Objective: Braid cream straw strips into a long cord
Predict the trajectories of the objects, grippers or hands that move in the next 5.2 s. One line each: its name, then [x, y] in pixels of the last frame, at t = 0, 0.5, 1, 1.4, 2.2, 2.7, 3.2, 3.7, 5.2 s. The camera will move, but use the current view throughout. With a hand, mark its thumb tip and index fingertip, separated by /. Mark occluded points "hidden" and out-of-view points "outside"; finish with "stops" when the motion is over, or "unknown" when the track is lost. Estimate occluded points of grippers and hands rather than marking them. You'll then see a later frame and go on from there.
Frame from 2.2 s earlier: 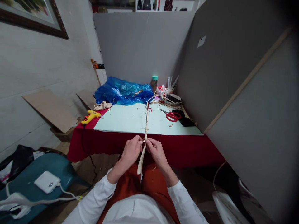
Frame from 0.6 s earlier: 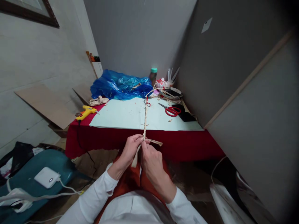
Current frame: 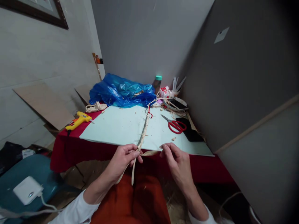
braided cream straw cord: [144, 132] [150, 119] [154, 104] [156, 100] [154, 99] [162, 107] [157, 97] [152, 95] [157, 100]
red-handled scissors: [174, 125] [174, 125] [174, 125] [174, 125] [174, 125] [174, 125] [174, 125] [173, 123] [155, 116]
left hand: [142, 151]/[141, 155] [146, 132]/[144, 137] [154, 111]/[153, 114] [155, 108]/[154, 108] [153, 107]/[153, 107] [154, 109]/[153, 111] [149, 104]/[148, 108] [150, 103]/[146, 106] [155, 105]/[154, 111]
right hand: [165, 147]/[162, 154] [155, 121]/[149, 120] [153, 108]/[150, 109] [154, 109]/[151, 110] [155, 107]/[153, 110] [156, 112]/[154, 113] [158, 108]/[158, 112] [180, 130]/[179, 129] [155, 120]/[152, 116]

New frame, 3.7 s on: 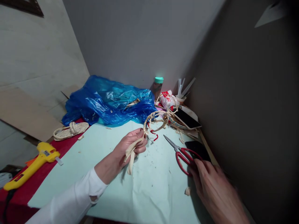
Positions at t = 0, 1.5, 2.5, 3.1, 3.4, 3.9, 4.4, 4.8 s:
braided cream straw cord: [150, 118] [159, 129] [165, 130] [164, 131] [171, 161] [171, 177] [168, 158] [158, 147]
red-handled scissors: [183, 154] [158, 179] [166, 184] [187, 192] [194, 172] [204, 173] [221, 174] [221, 174]
red twist tie: [153, 133] [153, 133] [153, 133] [153, 133] [153, 133] [153, 133] [156, 123] [155, 119]
left hand: [147, 134]/[141, 137] [156, 142]/[154, 148] [160, 146]/[157, 148] [154, 140]/[153, 144] [158, 163]/[155, 169] [148, 194]/[142, 194] [147, 188]/[143, 190] [156, 149]/[158, 152]
right hand: [195, 171]/[194, 168] [156, 171]/[151, 163] [158, 178]/[150, 176] [177, 184]/[175, 174] [195, 171]/[194, 165] [175, 146]/[173, 148] [158, 126]/[158, 126] [155, 122]/[156, 122]

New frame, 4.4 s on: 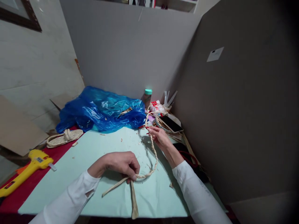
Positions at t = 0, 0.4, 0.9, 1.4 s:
braided cream straw cord: [155, 156] [148, 148] [137, 152] [130, 157]
red twist tie: [146, 128] [146, 125] [140, 128] [142, 128]
left hand: [138, 181]/[134, 183] [145, 147]/[147, 150] [142, 130]/[140, 130] [143, 131]/[140, 132]

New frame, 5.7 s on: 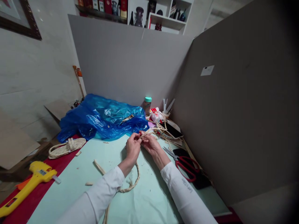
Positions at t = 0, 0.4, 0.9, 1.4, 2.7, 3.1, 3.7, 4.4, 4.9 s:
braided cream straw cord: [138, 171] [138, 170] [138, 163] [140, 160] [137, 155] [142, 157] [141, 164] [138, 161] [133, 152]
red twist tie: [141, 135] [141, 138] [139, 141] [139, 140] [139, 138] [143, 135] [139, 141] [139, 141] [141, 132]
left hand: [142, 140]/[141, 139] [141, 142]/[141, 139] [138, 137]/[138, 138] [139, 136]/[138, 138] [139, 133]/[139, 133] [143, 133]/[142, 134] [144, 145]/[141, 145] [143, 141]/[139, 142] [135, 134]/[134, 134]
right hand: [141, 135]/[142, 133] [140, 138]/[142, 137] [140, 136]/[144, 138] [139, 138]/[141, 138] [142, 136]/[142, 139] [144, 134]/[145, 137] [140, 141]/[141, 138] [142, 140]/[142, 142] [148, 131]/[147, 137]

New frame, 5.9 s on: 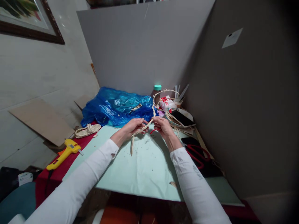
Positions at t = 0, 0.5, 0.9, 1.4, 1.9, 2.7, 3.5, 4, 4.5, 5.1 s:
braided cream straw cord: [150, 122] [152, 122] [151, 124] [154, 117] [148, 123] [150, 120] [149, 122] [149, 123] [150, 122] [152, 120]
red twist tie: [153, 131] hidden hidden hidden [140, 122] [142, 123] [147, 127] [146, 129] [145, 125] [143, 117]
left hand: [146, 120]/[147, 123] [148, 130]/[148, 132] [147, 130]/[147, 128] [147, 130]/[147, 133] [145, 127]/[145, 129] [145, 128]/[142, 125] unknown
right hand: [152, 118]/[154, 121] [158, 119]/[155, 121] [149, 133]/[147, 137] [142, 122]/[144, 127] [149, 125]/[147, 125] [148, 128]/[145, 130] [145, 132]/[144, 136] [146, 135]/[144, 139] [144, 133]/[146, 137] [138, 123]/[137, 125]

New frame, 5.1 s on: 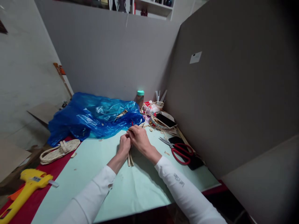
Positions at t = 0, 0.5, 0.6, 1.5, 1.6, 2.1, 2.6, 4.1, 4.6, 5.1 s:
braided cream straw cord: [142, 126] [137, 126] [138, 126] [140, 128] [142, 128] [142, 127] [140, 128] [138, 131] [142, 128] [142, 128]
red twist tie: [132, 124] [128, 126] [128, 126] [138, 133] [139, 131] [141, 133] [146, 135] [143, 142] [143, 142] hidden
wide cream straw strip: hidden hidden hidden hidden hidden hidden hidden [172, 127] [154, 129] [147, 141]
left hand: [133, 136]/[131, 139] [133, 132]/[132, 135] [134, 132]/[132, 134] [138, 136]/[137, 139] [140, 136]/[138, 141] [143, 138]/[142, 141] [141, 140]/[139, 141] [137, 143]/[134, 141] [145, 152]/[146, 156] [143, 134]/[140, 135]
right hand: [128, 132]/[127, 134] [134, 134]/[135, 136] [133, 137]/[134, 136] [140, 137]/[138, 141] [141, 138]/[140, 142] [144, 136]/[144, 139] [146, 139]/[143, 137] [167, 124]/[169, 127] [150, 127]/[152, 130] [144, 134]/[143, 139]

